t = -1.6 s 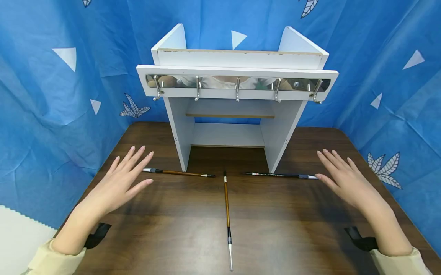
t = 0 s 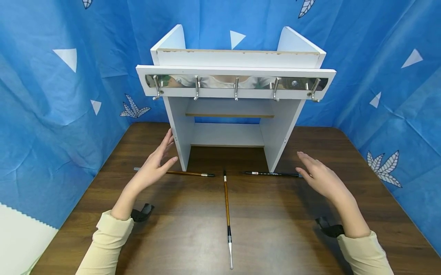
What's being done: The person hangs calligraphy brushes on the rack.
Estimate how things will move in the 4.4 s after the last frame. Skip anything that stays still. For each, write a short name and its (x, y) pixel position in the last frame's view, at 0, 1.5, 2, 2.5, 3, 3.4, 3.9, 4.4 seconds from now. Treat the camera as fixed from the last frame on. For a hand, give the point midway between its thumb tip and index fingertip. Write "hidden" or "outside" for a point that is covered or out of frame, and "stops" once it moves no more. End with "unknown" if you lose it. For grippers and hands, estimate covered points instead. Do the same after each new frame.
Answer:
black calligraphy brush: (279, 175) (282, 175) (283, 178) (284, 181) (282, 182) (273, 179) (263, 175) (258, 174)
right hand: (299, 163) (285, 179) (285, 182) (285, 184) (282, 186) (273, 183) (265, 180) (261, 177)

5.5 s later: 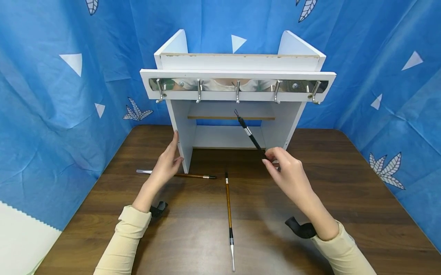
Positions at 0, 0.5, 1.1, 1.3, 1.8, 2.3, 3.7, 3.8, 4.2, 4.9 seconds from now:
black calligraphy brush: (262, 150) (259, 146) (259, 147) (258, 147) (257, 148) (255, 150) (247, 155) stops
right hand: (265, 161) (263, 156) (262, 157) (261, 157) (260, 159) (258, 160) (249, 168) stops

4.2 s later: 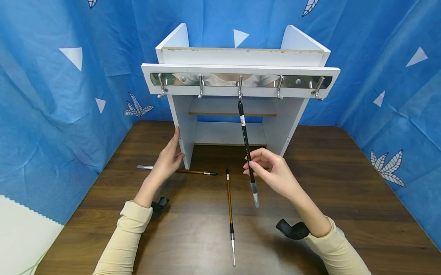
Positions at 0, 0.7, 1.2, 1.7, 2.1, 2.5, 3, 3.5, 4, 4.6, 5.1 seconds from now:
black calligraphy brush: (248, 153) (248, 154) (247, 155) (246, 153) (245, 152) (244, 150) (243, 148) (241, 146) (240, 144) (237, 142) (235, 139)
right hand: (249, 164) (248, 165) (246, 165) (245, 163) (244, 161) (243, 159) (241, 158) (240, 157) (238, 156) (235, 158) (235, 159)

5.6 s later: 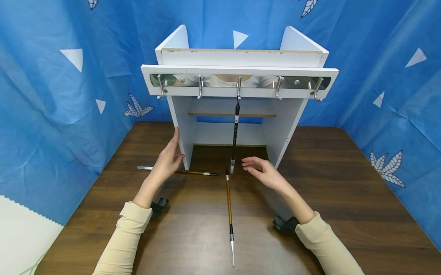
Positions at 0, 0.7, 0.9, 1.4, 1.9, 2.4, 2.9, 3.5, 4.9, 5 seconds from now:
brown calligraphy brush: (230, 215) (230, 215) (230, 215) (230, 215) (236, 213) (244, 207) (251, 205) (260, 201) (267, 200) (266, 199)
right hand: (244, 166) (229, 190) (227, 191) (227, 190) (232, 188) (236, 183) (243, 180) (253, 178) (260, 179) (259, 178)

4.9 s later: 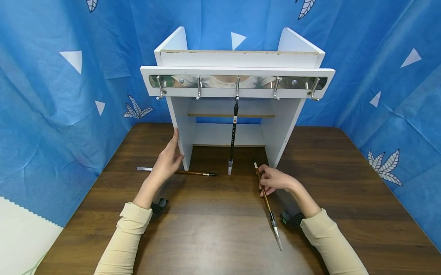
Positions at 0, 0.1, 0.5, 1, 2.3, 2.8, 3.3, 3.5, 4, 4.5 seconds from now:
brown calligraphy brush: (266, 199) (265, 199) (264, 197) (263, 196) (263, 188) (263, 189) (263, 187) (263, 187) (265, 182) (269, 173)
right hand: (259, 178) (258, 178) (256, 176) (253, 175) (256, 167) (254, 170) (255, 168) (255, 169) (259, 166) (266, 154)

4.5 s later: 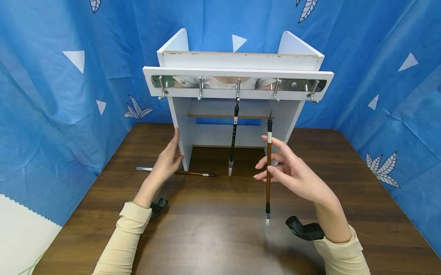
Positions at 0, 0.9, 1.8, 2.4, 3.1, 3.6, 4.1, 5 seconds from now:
brown calligraphy brush: (269, 173) (272, 164) (272, 166) (271, 166) (269, 163) (268, 161) (266, 158) (265, 152)
right hand: (266, 154) (273, 142) (273, 139) (272, 138) (269, 135) (270, 134) (267, 135) (263, 137)

